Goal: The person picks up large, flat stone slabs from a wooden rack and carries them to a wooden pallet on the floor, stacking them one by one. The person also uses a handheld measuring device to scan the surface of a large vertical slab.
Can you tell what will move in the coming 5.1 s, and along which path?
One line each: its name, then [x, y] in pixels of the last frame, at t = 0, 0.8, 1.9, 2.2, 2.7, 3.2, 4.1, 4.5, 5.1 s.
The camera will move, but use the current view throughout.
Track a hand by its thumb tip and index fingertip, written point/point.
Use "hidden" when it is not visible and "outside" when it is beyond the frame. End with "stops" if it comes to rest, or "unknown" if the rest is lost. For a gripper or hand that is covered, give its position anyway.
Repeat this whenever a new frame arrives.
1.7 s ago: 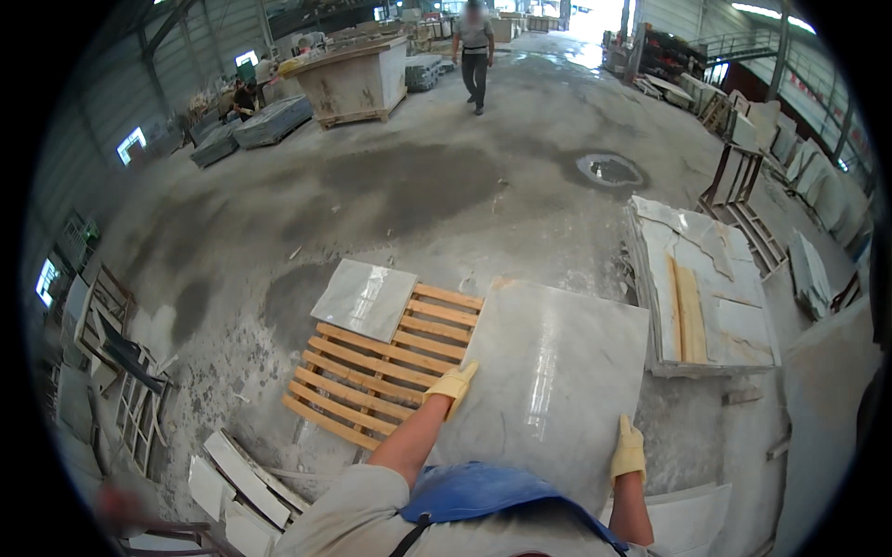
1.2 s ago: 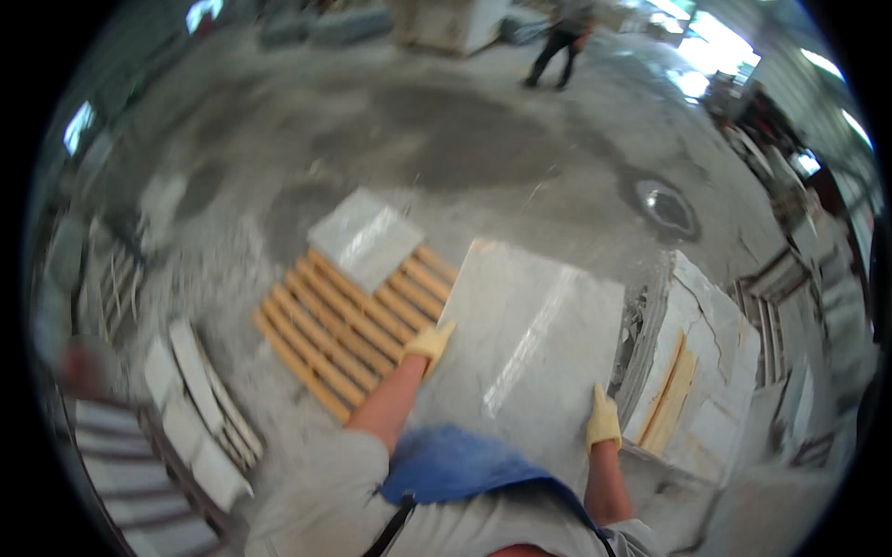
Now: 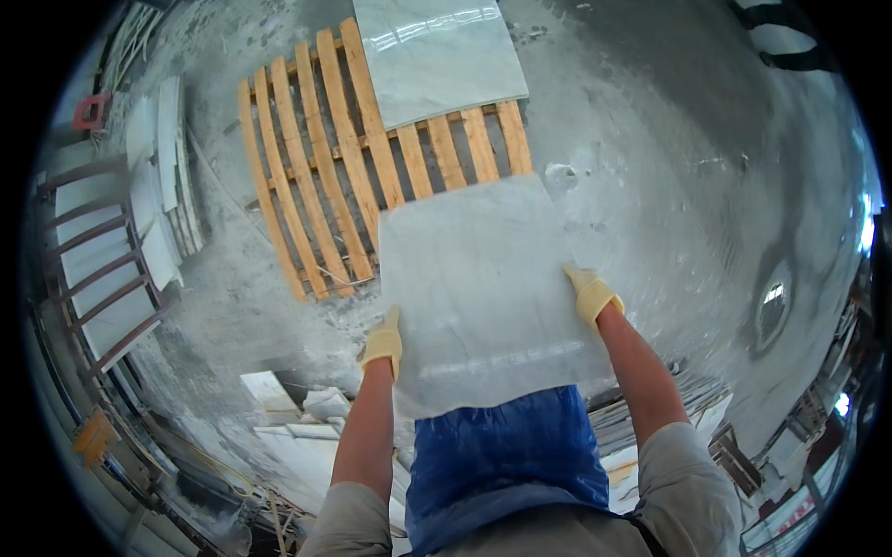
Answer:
large square polished grey marble slab: [482, 292] [474, 206] [475, 193] stops
left hand: [395, 323]/[394, 313] [406, 226]/[410, 245] [367, 372]/[355, 377] [352, 412]/[362, 417] [356, 433]/[374, 430] [373, 461]/[391, 458] [388, 483]/[379, 471] [358, 470]/[359, 462] [241, 448]/[245, 442]
right hand: [581, 289]/[564, 268] [559, 220]/[558, 200] [590, 395]/[581, 370] [605, 410]/[613, 391] [617, 415]/[617, 387] [610, 450]/[608, 428] [522, 351]/[540, 337] [296, 362]/[317, 344] [194, 347]/[201, 338]

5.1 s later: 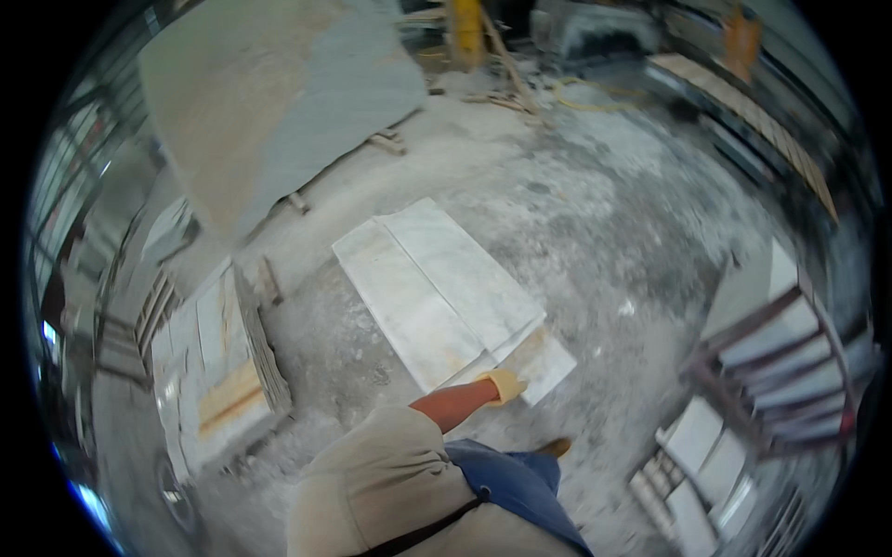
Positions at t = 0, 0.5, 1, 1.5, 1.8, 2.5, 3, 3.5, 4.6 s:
left hand: [513, 393]/[514, 389] [548, 373]/[536, 382] [606, 271]/[599, 279] [616, 204]/[612, 204] [608, 199]/[601, 210] [643, 135]/[640, 138] [681, 136]/[678, 137] [694, 135]/[689, 140] [721, 128]/[719, 133]
right hand: [563, 520]/[555, 526] [689, 381]/[685, 390] [691, 298]/[691, 306] [686, 242]/[687, 247] [688, 189]/[686, 198] [717, 187]/[715, 195] [725, 176]/[726, 182] [749, 160]/[750, 167] [767, 132]/[770, 133]

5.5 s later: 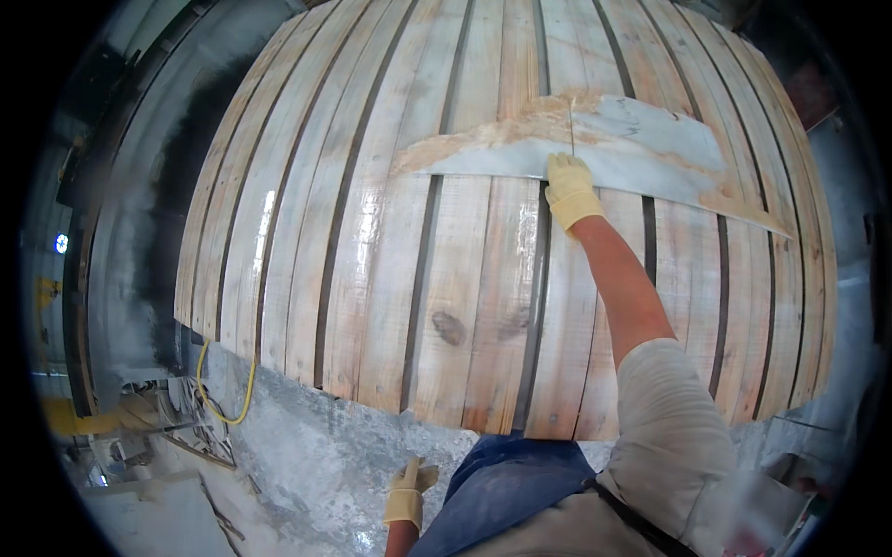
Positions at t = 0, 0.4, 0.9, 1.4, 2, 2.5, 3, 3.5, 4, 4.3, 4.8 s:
tapered marble offcut with rough brown edge: [502, 145] [505, 146] [517, 273] [471, 368] [451, 371] [414, 430] [401, 514] outside outside [542, 555] outside
roughly rectangular grey-white marble offcut: [645, 148] [645, 148] [645, 148] [645, 148] [647, 152] [595, 230] [558, 395] [564, 358] [500, 488] [446, 556] [403, 549]
left hand: [413, 455]/[422, 458] [467, 396]/[473, 397] [476, 293]/[496, 289] [444, 379]/[452, 368] [431, 387]/[421, 370] [397, 453]/[394, 435] [408, 528]/[402, 517] outside/[470, 553] [562, 553]/[557, 552] [583, 540]/[582, 537] outside
right hand: [553, 186]/[554, 161] [536, 164]/[534, 143] [522, 325]/[522, 301] [652, 220]/[657, 195] [641, 185]/[642, 161] [661, 250]/[658, 235] [632, 391]/[621, 353] [627, 340]/[623, 311] [555, 479]/[550, 430] [471, 548]/[467, 525] [415, 541]/[409, 522]

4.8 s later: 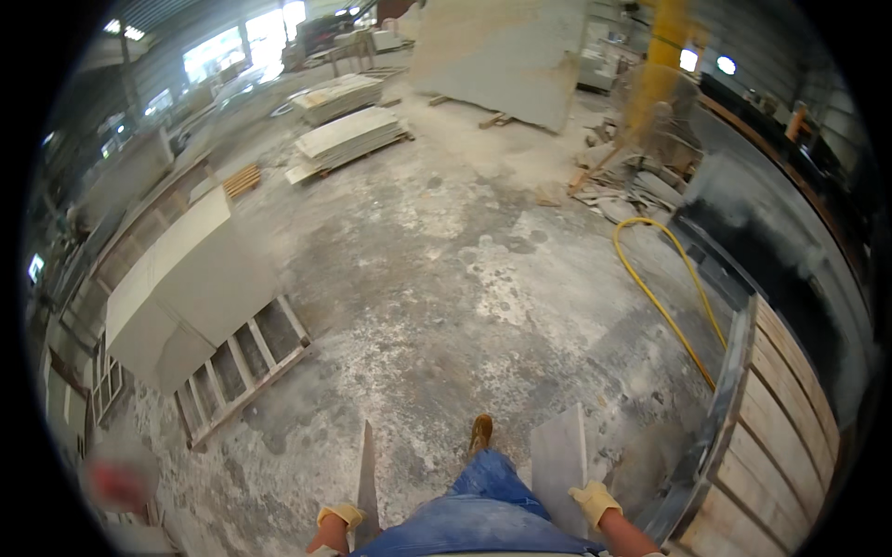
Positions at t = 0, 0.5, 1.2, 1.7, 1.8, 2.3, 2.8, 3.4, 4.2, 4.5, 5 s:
tapered marble offcut with rough brown edge: [367, 487] [358, 414] [373, 245] [389, 190] [392, 187] [405, 146] [414, 112] [416, 109] [401, 87] [395, 91] [372, 82]
roughly rectangular grey-white marble offcut: [560, 466] [537, 363] [522, 251] [506, 193] [499, 175] [499, 135] [495, 126] [469, 86] [436, 74] [416, 62] [380, 60]
left hand: [359, 515]/[356, 513] [368, 444]/[359, 454] [371, 251]/[362, 261] [390, 192]/[385, 202] [394, 188]/[388, 198] [403, 146]/[400, 152] [415, 111]/[409, 117] [417, 108]/[414, 113] [405, 84]/[401, 89] [402, 86]/[401, 90] [376, 78]/[374, 82]
right hand: [569, 491]/[584, 492] [553, 399]/[566, 402] [529, 276]/[542, 286] [510, 209]/[521, 217] [505, 188]/[515, 197] [502, 142]/[511, 149] [497, 132]/[505, 136] [475, 90]/[482, 93] [444, 76]/[449, 79] [422, 65]/[426, 68] [385, 62]/[388, 64]

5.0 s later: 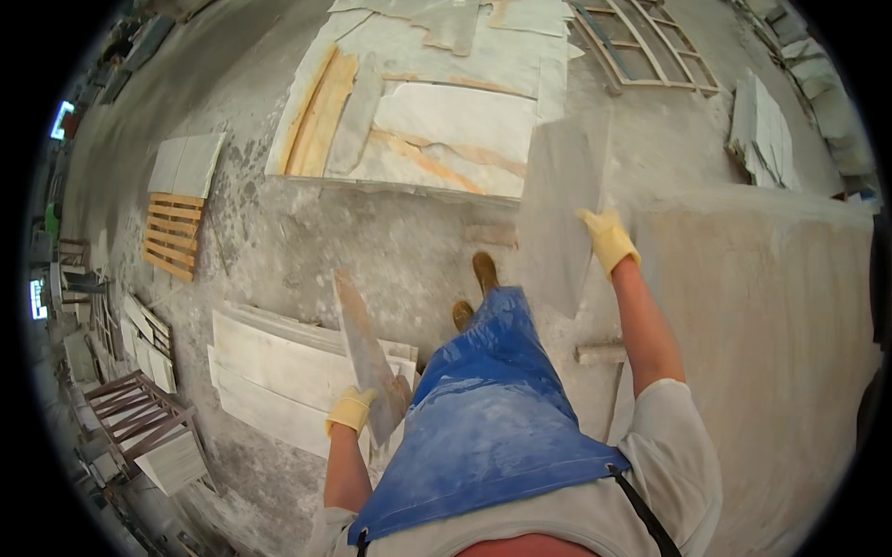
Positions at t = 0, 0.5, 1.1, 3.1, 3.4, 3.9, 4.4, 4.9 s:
tapered marble offcut with rough brown edge: [372, 365] [358, 314] [351, 299] [368, 186] [395, 202] [321, 242] [235, 285] [257, 323]
roughly rectangular grey-white marble offcut: [560, 212] [491, 129] [480, 143] [446, 119] [446, 119] [446, 119] [446, 119] hidden
left hand: [374, 394]/[362, 397] [360, 338]/[344, 355] [356, 317]/[343, 336] [350, 192]/[357, 195] [376, 209]/[388, 213] [318, 275]/[312, 251] [236, 306]/[244, 302] [247, 339]/[254, 347]
right hand: [582, 215]/[594, 218] [509, 125]/[520, 131] [531, 161]/[519, 143] [402, 204]/[414, 215] [422, 201]/[446, 221] [347, 222]/[370, 220] [239, 256]/[241, 237] [272, 313]/[267, 315]

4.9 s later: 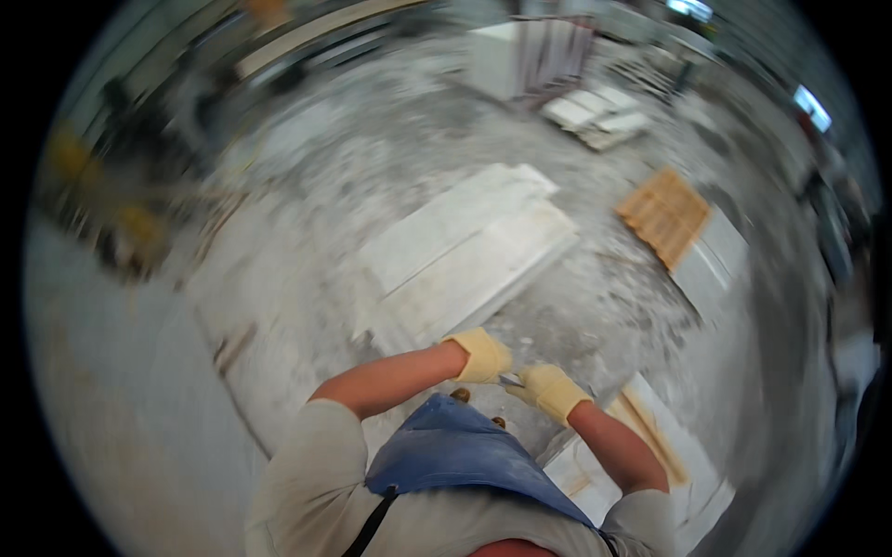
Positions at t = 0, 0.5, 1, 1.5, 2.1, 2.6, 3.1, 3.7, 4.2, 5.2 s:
tapered marble offcut with rough brown edge: [513, 380] hidden hidden hidden hidden hidden [303, 188] [346, 143] [364, 101] [388, 57]
left hand: [505, 378]/[497, 367] [304, 494]/[320, 468] [155, 389]/[158, 383] [147, 282]/[148, 282] [133, 218]/[134, 217] [191, 194]/[192, 195] [215, 238]/[215, 242] [277, 106]/[278, 111] [302, 91]/[300, 99] [350, 37]/[350, 41]
right hand: [511, 395]/[516, 378] [421, 413]/[423, 399] [332, 415]/[338, 404] [300, 371]/[308, 365] [258, 292]/[266, 289] [282, 242]/[291, 241] [303, 189]/[315, 191] [338, 147]/[346, 151] [362, 101]/[368, 104] [384, 56]/[387, 59]

